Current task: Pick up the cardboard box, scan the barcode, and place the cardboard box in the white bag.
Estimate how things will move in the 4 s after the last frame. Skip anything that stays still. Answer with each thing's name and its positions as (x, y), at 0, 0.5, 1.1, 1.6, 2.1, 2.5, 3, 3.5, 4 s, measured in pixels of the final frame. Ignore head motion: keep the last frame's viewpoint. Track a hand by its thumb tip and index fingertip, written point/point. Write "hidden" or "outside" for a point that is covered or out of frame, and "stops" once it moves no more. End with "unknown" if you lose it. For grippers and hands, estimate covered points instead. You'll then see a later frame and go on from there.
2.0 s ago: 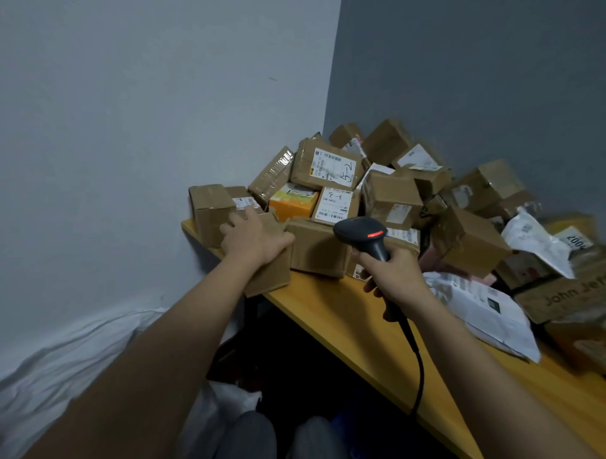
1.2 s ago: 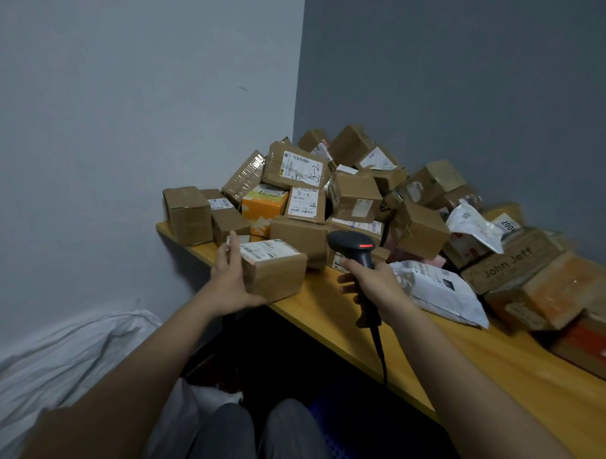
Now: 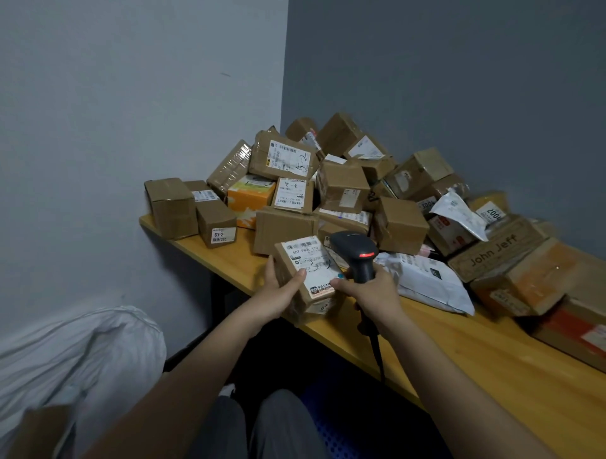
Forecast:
black barcode scanner: (358, 256) (375, 246) (363, 252) (330, 241) (310, 242) (182, 271) (117, 334) (122, 345) (171, 290)
small cardboard box with white label: (308, 275) (304, 245) (297, 240) (265, 234) (246, 231) (108, 308) outside outside outside
left hand: (304, 266)/(271, 252) (319, 266)/(276, 219) (307, 261)/(265, 212) (281, 254)/(242, 211) (259, 250)/(225, 211) (116, 319)/(82, 307) outside (36, 431)/(35, 424) (116, 308)/(126, 299)
right hand: (332, 280)/(346, 271) (358, 259)/(361, 268) (345, 267)/(349, 275) (313, 257)/(318, 268) (295, 260)/(299, 267) (175, 291)/(186, 299) (116, 352)/(126, 355) (122, 362)/(130, 363) (167, 309)/(176, 312)

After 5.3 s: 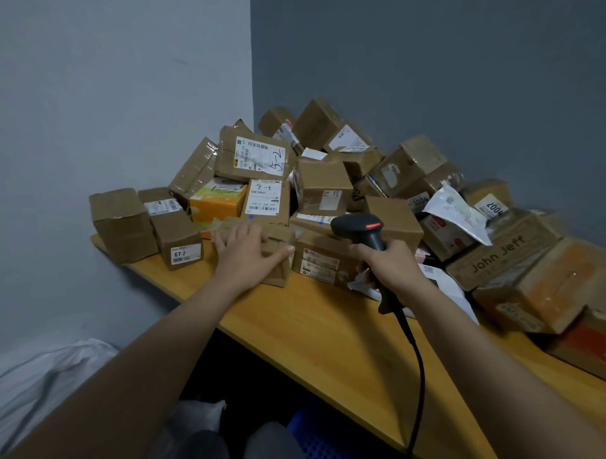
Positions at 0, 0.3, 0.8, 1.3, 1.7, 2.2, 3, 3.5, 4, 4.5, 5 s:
black barcode scanner: (365, 235) (352, 244) (313, 247) (283, 244) (288, 248) (294, 248) (318, 240) (321, 237) (307, 243) (287, 249) (287, 249)
cardboard box with yellow-marked label: (260, 250) (256, 260) (247, 266) (249, 275) (244, 285) (242, 279) (250, 244) (241, 237) (238, 234) stops
left hand: (291, 244)/(266, 244) (275, 278)/(264, 226) (241, 253)/(222, 263) (238, 265)/(219, 259) (234, 268)/(211, 268) (237, 291)/(222, 279) (215, 233)/(203, 227) (243, 251)/(185, 218) (239, 249)/(212, 217) (243, 246)/(220, 217) (242, 244)/(219, 217)
right hand: (352, 247)/(357, 256) (340, 257)/(343, 264) (300, 261)/(307, 269) (261, 260)/(272, 262) (270, 273)/(286, 261) (272, 285)/(285, 270) (292, 262)/(298, 261) (297, 257)/(302, 261) (290, 267)/(299, 276) (272, 274)/(282, 287) (272, 272)/(281, 287)

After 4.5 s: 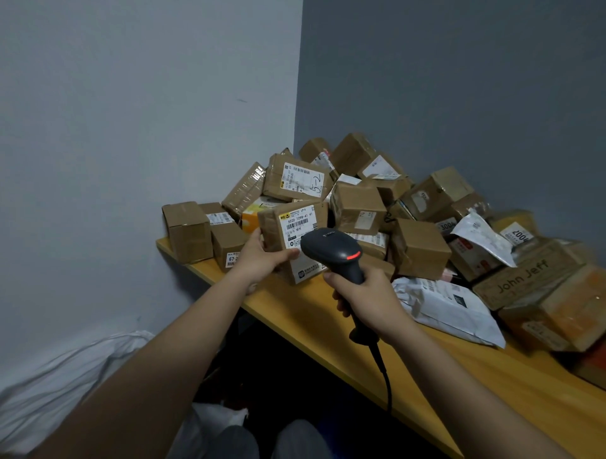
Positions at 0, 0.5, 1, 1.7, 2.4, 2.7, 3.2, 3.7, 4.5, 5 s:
black barcode scanner: (338, 255) (338, 254) (262, 256) (116, 366) (149, 373) (144, 375) (157, 325) (256, 256) (259, 212) (259, 216)
cardboard box with yellow-marked label: (295, 239) (294, 239) (188, 257) (16, 453) (83, 422) (79, 419) (63, 423) stops
cardboard box marked 4-3: (187, 231) (187, 231) (187, 231) (187, 231) (187, 231) (187, 231) (187, 231) (187, 231) (185, 220) (172, 224)
left hand: (297, 252)/(276, 228) (295, 251)/(276, 228) (195, 267)/(169, 258) (26, 455)/outside (73, 433)/(49, 424) (70, 439)/(57, 422) (110, 355)/(114, 342) (205, 273)/(210, 263) (221, 220)/(173, 206) (194, 219)/(153, 215)
right hand: (325, 274)/(333, 285) (325, 272)/(332, 285) (249, 274)/(256, 281) (116, 385)/(126, 386) (140, 393)/(152, 386) (138, 393)/(153, 391) (152, 343)/(165, 346) (244, 271)/(254, 275) (248, 220)/(255, 227) (248, 224)/(255, 231)

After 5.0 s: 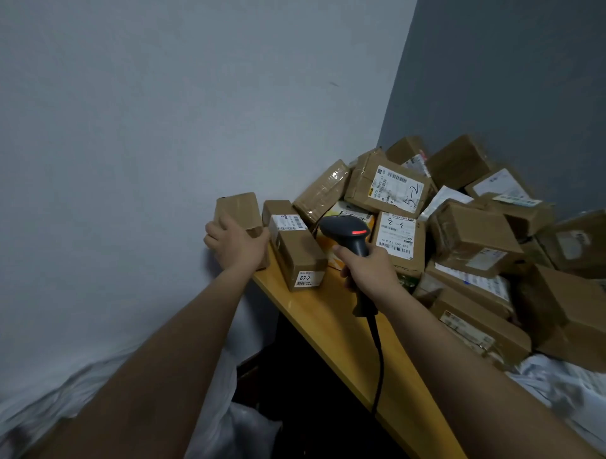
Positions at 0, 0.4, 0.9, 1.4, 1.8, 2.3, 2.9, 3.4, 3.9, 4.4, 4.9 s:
black barcode scanner: (349, 237) (384, 240) (521, 280) (537, 294) (520, 301) (548, 350) (532, 342) (423, 317) (198, 338) (189, 376) (204, 376)
cardboard box marked 4-3: (241, 225) (259, 216) (384, 244) (396, 294) (398, 287) (393, 259) (404, 262) (319, 262) (100, 354) (95, 437) (87, 427)
left hand: (267, 225)/(223, 214) (241, 221)/(208, 207) (366, 279)/(338, 244) (427, 306)/(390, 288) (419, 317)/(366, 273) (406, 291)/(368, 246) (413, 290)/(374, 245) (328, 289)/(295, 248) (107, 371)/(76, 347) (104, 448)/(46, 428) (98, 439)/(76, 414)
right hand: (335, 246)/(341, 254) (361, 254)/(367, 267) (468, 284)/(477, 281) (481, 325)/(495, 305) (473, 328)/(497, 312) (512, 382)/(523, 386) (498, 373)/(507, 385) (399, 354)/(407, 354) (201, 369)/(207, 372) (191, 399)/(196, 396) (205, 401)/(211, 400)

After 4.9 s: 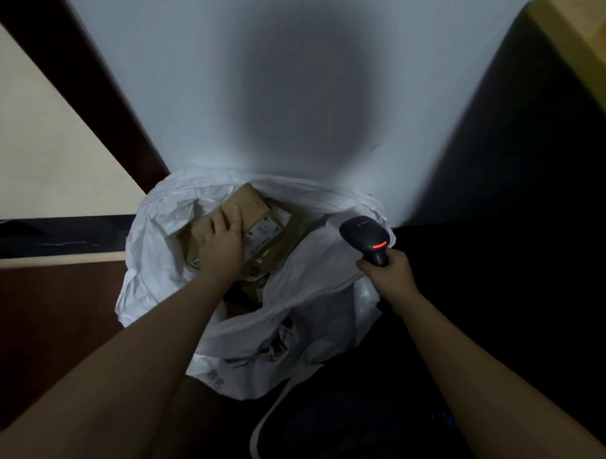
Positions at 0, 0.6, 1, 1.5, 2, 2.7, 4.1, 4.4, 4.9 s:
black barcode scanner: (366, 238) (380, 238) (458, 217) hidden hidden hidden hidden hidden hidden
left hand: (246, 242)/(231, 206) (257, 244)/(249, 206) (323, 211)/(325, 188) outside unknown
right hand: (359, 266)/(366, 269) (370, 263)/(380, 263) (444, 252)/(456, 258) unknown

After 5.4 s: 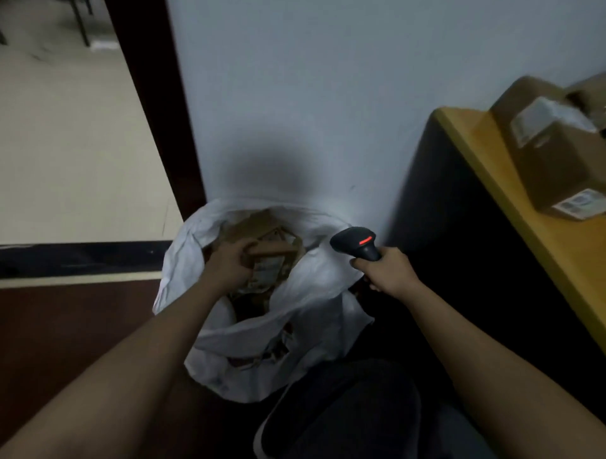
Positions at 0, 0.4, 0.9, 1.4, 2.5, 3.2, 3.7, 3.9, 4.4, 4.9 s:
black barcode scanner: (357, 243) (338, 261) (361, 245) outside outside outside outside outside outside hidden
small flat cardboard box: (266, 264) (251, 297) (270, 299) hidden hidden hidden hidden hidden hidden hidden
long narrow cardboard box: (554, 147) (554, 147) (554, 147) (554, 147) (593, 215) outside outside outside outside outside
left hand: (253, 269)/(256, 242) (239, 285)/(242, 263) (301, 252)/(293, 254) (539, 172)/(524, 173) outside outside outside outside outside outside
right hand: (353, 263)/(361, 270) (334, 276)/(340, 279) (357, 264)/(365, 270) outside outside outside outside outside outside outside

